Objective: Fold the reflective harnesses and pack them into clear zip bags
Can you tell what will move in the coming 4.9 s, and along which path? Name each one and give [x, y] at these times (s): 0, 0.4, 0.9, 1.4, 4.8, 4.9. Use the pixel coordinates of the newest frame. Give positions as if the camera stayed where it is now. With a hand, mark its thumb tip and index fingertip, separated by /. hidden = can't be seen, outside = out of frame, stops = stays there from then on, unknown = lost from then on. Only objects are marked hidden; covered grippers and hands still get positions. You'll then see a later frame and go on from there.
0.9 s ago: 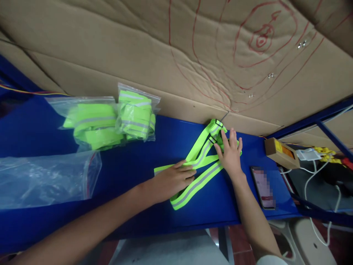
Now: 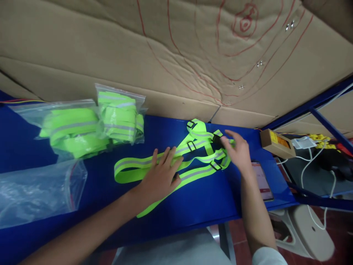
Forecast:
neon green reflective harness with black buckle: [193, 156] [194, 156] [189, 154] [180, 165] [175, 188] [177, 201]
left hand: [178, 172]/[183, 159] [182, 172]/[182, 168] [183, 170]/[189, 161] [184, 171]/[189, 161] unknown
right hand: [226, 138]/[226, 131] [217, 148]/[223, 143] [206, 156]/[211, 143] [191, 175]/[194, 156] [268, 135]/[268, 122] [247, 137]/[246, 121]

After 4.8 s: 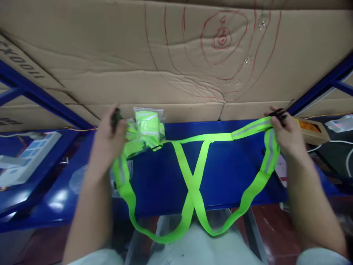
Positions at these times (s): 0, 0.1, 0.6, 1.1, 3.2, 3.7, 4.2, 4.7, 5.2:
neon green reflective harness with black buckle: [193, 177] [193, 181] [194, 182] [194, 181] [221, 166] [211, 167] [210, 169] stops
right hand: [272, 118]/[271, 106] [250, 124]/[247, 110] [208, 143]/[201, 126] [204, 147]/[196, 128] [332, 85]/[318, 91] [235, 118]/[240, 120] [205, 134]/[204, 123] [206, 128]/[203, 126] [218, 125]/[217, 126]

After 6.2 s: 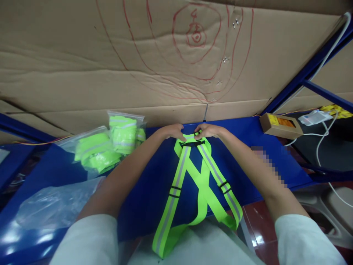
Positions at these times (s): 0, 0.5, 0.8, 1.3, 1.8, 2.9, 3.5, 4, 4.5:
neon green reflective harness with black buckle: [201, 180] [206, 172] [205, 170] [200, 162] [204, 163] [206, 160] [200, 158] [200, 153] [197, 157]
left hand: [185, 141]/[185, 132] [185, 134]/[188, 129] [188, 131]/[190, 123] [188, 127]/[190, 126] [188, 132]/[190, 133] [188, 135]/[186, 127] [187, 144]/[190, 141] [189, 141]/[187, 131] [185, 153]/[191, 148]
right hand: [195, 140]/[194, 134] [195, 131]/[191, 125] [197, 130]/[194, 126] [199, 126]/[196, 125] [201, 135]/[195, 128] [201, 132]/[197, 124] [205, 144]/[201, 142] [204, 137]/[203, 129] [207, 150]/[201, 146]

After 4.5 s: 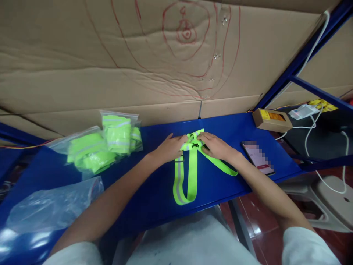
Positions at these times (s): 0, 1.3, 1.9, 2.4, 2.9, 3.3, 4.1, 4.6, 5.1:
neon green reflective harness with black buckle: [193, 153] [190, 146] [192, 151] [193, 153] [192, 151] [192, 157] [190, 154] [190, 142] [180, 147]
left hand: [181, 150]/[187, 145] [181, 142]/[189, 136] [187, 146]/[189, 146] [187, 153]/[185, 143] [187, 154]/[188, 147] [183, 165]/[190, 162] [183, 141]/[183, 144] [184, 144]/[182, 135] [176, 127]/[180, 143]
right hand: [202, 146]/[197, 142] [202, 141]/[191, 135] [197, 150]/[192, 138] [198, 152]/[195, 142] [199, 151]/[192, 144] [203, 159]/[193, 152] [200, 152]/[198, 137] [202, 127]/[201, 126] [192, 147]/[192, 142]

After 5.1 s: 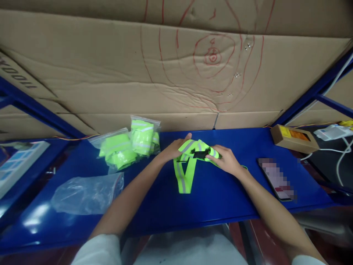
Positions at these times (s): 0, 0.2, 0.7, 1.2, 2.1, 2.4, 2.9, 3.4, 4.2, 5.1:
neon green reflective harness with black buckle: [195, 155] [201, 157] [203, 166] [204, 164] [198, 161] [199, 160] [197, 161] [196, 161] [203, 160] [190, 145]
left hand: [194, 136]/[195, 151] [193, 135]/[198, 125] [202, 164]/[204, 149] [197, 160]/[202, 149] [203, 160]/[203, 153] [204, 158]/[204, 153] [198, 160]/[200, 157] [181, 148]/[193, 150] [192, 155]/[190, 148] unknown
right hand: [207, 157]/[207, 151] [209, 154]/[209, 155] [210, 152]/[211, 157] [212, 151]/[213, 145] [210, 156]/[201, 148] [208, 155]/[201, 148] [202, 161]/[196, 152] [207, 153]/[202, 146] [217, 142]/[215, 140] outside

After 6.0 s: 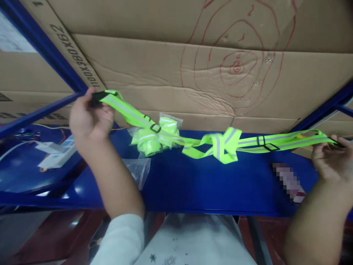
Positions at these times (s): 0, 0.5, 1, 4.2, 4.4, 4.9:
neon green reflective harness with black buckle: [215, 145] [218, 151] [218, 152] [207, 154] [207, 156] [211, 157]
left hand: [94, 95]/[94, 92] [161, 129]/[164, 119] [171, 159]/[177, 153] [142, 120]/[130, 114] [158, 127]/[158, 118] [198, 155]/[200, 155]

